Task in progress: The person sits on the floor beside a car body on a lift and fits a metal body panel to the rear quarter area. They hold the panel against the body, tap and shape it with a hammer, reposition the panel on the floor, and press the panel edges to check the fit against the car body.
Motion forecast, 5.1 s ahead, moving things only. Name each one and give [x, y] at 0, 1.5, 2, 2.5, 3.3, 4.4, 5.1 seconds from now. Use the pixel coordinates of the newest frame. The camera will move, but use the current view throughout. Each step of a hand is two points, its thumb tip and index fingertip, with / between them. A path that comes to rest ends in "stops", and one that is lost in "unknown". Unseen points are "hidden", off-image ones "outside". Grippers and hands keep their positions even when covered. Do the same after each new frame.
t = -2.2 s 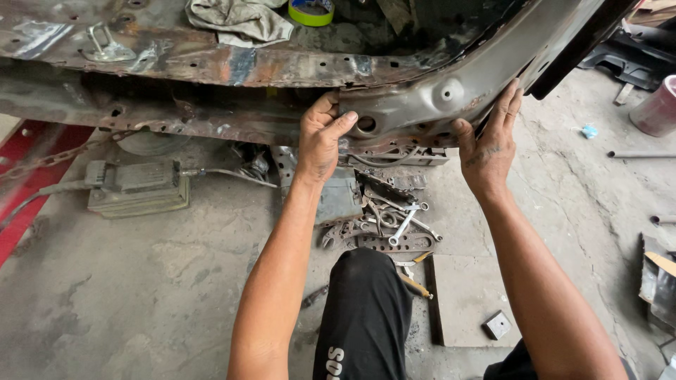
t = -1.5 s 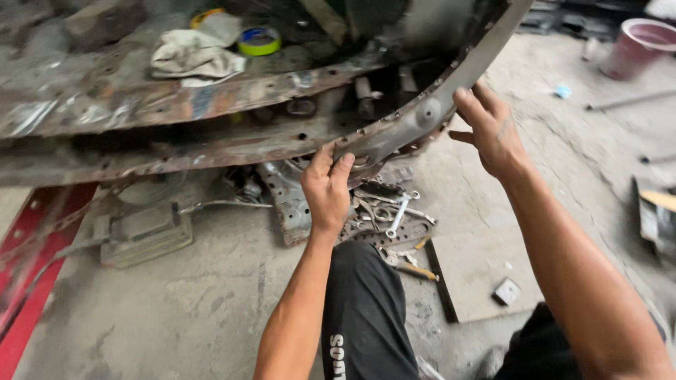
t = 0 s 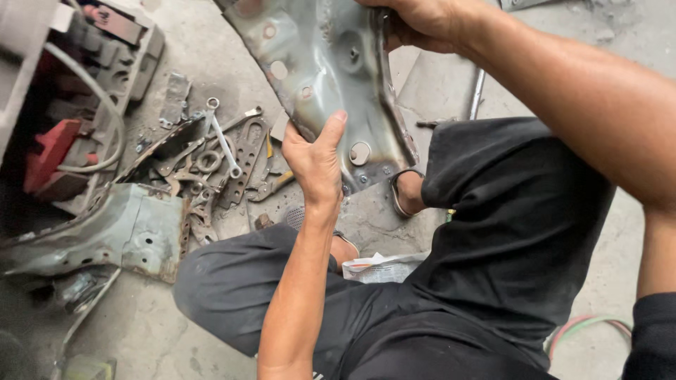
curved gray metal body panel: [322, 63] [319, 76] [321, 70] [334, 72] stops
small metal dolly block: hidden [370, 99] [372, 93] [384, 95] [389, 93] [361, 114] [369, 108]
left hand: [338, 114]/[317, 95] [324, 86]/[316, 94] [328, 78]/[318, 86] [340, 78]/[330, 89] [350, 84]/[328, 91] [343, 83]/[326, 80] [341, 77]/[325, 75]
right hand: outside/[355, 14] [374, 127]/[377, 112] [365, 128]/[373, 104] [385, 114]/[383, 112] [377, 103]/[372, 96] [368, 137]/[359, 124] [366, 129]/[367, 107]

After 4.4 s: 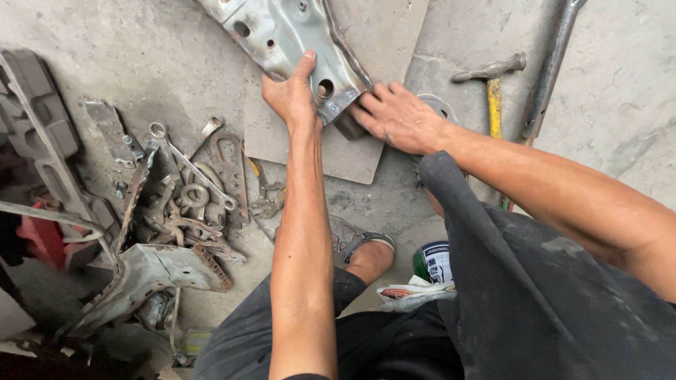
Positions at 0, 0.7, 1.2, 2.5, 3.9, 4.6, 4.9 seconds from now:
curved gray metal body panel: [283, 27] [290, 29] [285, 26] [295, 27] [297, 43] [300, 42] [305, 48]
small metal dolly block: [351, 123] [360, 117] [356, 97] [360, 100] [363, 103] stops
left hand: [310, 46]/[283, 40] [304, 34]/[278, 32] [301, 27]/[273, 23] [308, 36]/[281, 48] [310, 51]/[291, 69] [314, 59]/[297, 72] [319, 65]/[300, 78]
right hand: [372, 125]/[354, 105] [366, 112]/[361, 76] [367, 118]/[334, 91] [366, 65]/[370, 53] [367, 70]/[372, 57] [371, 72]/[367, 58] [377, 91]/[363, 47]

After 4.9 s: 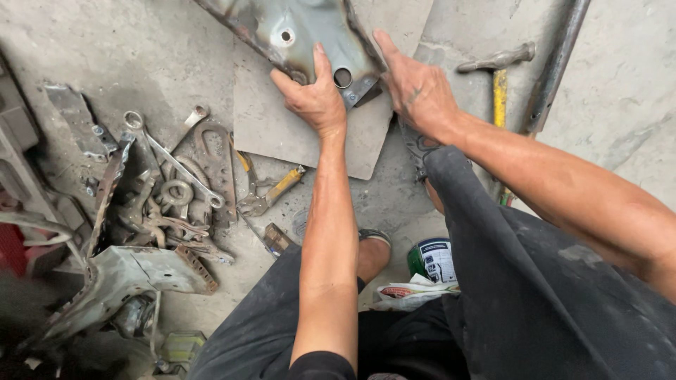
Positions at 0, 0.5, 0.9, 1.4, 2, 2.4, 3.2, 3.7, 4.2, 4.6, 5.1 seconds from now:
curved gray metal body panel: [302, 27] [302, 20] [300, 14] [306, 19] [310, 27] [310, 29] [312, 25] [312, 16] [310, 2] outside [320, 2]
yellow-handled hammer: [500, 89] [500, 89] [499, 90] [461, 34] [423, 76] [437, 82] [433, 96] [425, 79] [441, 68] [429, 25] outside
left hand: [318, 47]/[296, 61] [319, 40]/[293, 56] [318, 35]/[291, 52] [322, 36]/[295, 54] [322, 35]/[296, 55] [320, 31]/[292, 54] [326, 33]/[281, 46] [325, 31]/[295, 47] [327, 24]/[294, 42] [331, 23]/[297, 40] [332, 19]/[302, 41]
right hand: [382, 77]/[370, 27] [427, 85]/[415, 50] [485, 125]/[513, 81] [473, 92]/[474, 54] [452, 108]/[449, 85] [458, 113]/[460, 94] [457, 117]/[462, 105] [453, 110]/[459, 100] [464, 87]/[475, 78] [457, 70]/[464, 59] [534, 61]/[519, 40]

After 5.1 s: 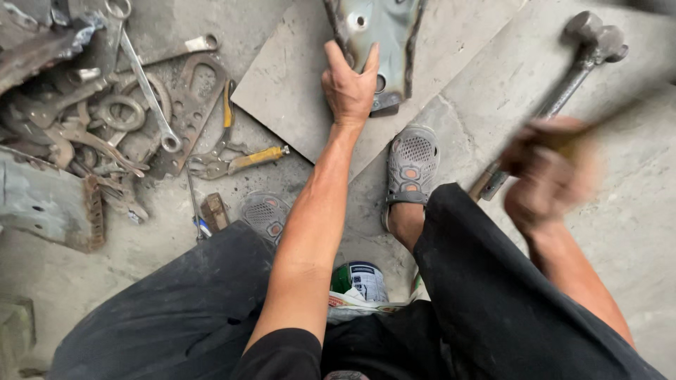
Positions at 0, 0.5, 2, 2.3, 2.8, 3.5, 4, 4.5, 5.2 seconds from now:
curved gray metal body panel: [378, 25] [375, 19] [363, 15] [362, 15] [365, 23] [369, 16] [369, 12] [381, 20] [380, 31]
yellow-handled hammer: [623, 95] [456, 95] [481, 91] [429, 103] [462, 106] [472, 99] [445, 100] [590, 158] [635, 205]
left hand: [379, 44]/[345, 46] [380, 41]/[341, 37] [367, 41]/[324, 35] [367, 42]/[328, 38] [369, 37]/[330, 32] [373, 37]/[328, 26] [376, 30]/[320, 12] [382, 27]/[342, 15] [380, 28]/[338, 20]
right hand: [532, 155]/[522, 136] [451, 142]/[453, 143] [470, 148]/[465, 150] [435, 144]/[442, 150] [462, 153]/[464, 157] [475, 143]/[477, 142] [447, 140]/[460, 148] [519, 182]/[505, 172] [539, 191]/[530, 177]

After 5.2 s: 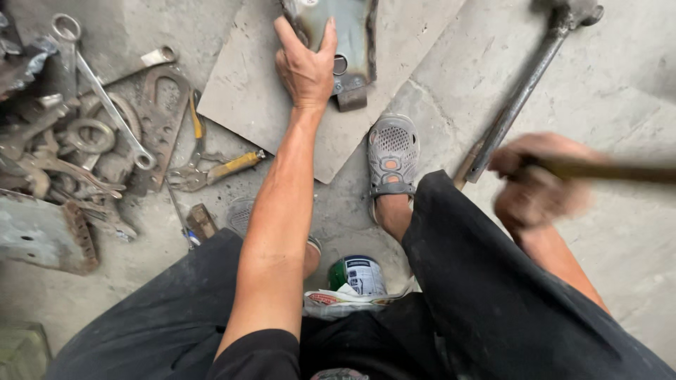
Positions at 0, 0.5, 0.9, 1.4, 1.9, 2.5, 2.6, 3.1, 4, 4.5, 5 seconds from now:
curved gray metal body panel: [336, 15] [336, 6] outside outside outside [278, 248] [265, 361] outside outside hidden hidden
yellow-handled hammer: [618, 171] [431, 97] [414, 123] [437, 101] [440, 130] [440, 130] [440, 130] [440, 130] hidden hidden hidden
left hand: [336, 11]/[290, 8] [338, 9]/outside [333, 10]/outside [336, 16]/[306, 5] [330, 73]/[341, 55] outside/[208, 344] outside outside outside outside outside
right hand: [518, 166]/[508, 152] [443, 140]/[448, 135] [424, 142]/[432, 140] [444, 139]/[453, 122] [444, 89]/outside [258, 227]/[305, 181] [196, 321]/[253, 251] outside/[249, 301] unknown

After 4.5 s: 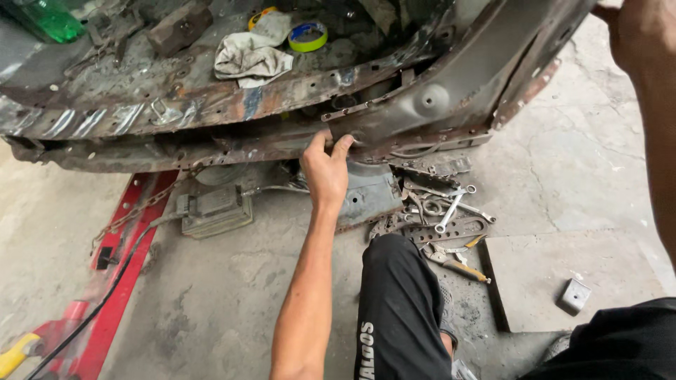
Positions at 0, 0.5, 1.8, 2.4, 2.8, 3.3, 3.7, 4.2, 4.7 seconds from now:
curved gray metal body panel: [454, 93] [451, 76] [432, 62] [430, 70] [432, 86] [426, 89] [425, 93] [418, 100] [437, 85]
left hand: [348, 140]/[338, 140] [353, 125]/[335, 117] [330, 124]/[311, 136] [335, 124]/[318, 136] [348, 121]/[338, 122] [348, 123]/[336, 130] [347, 125]/[342, 124] [342, 136]/[340, 131] [348, 126]/[341, 132]

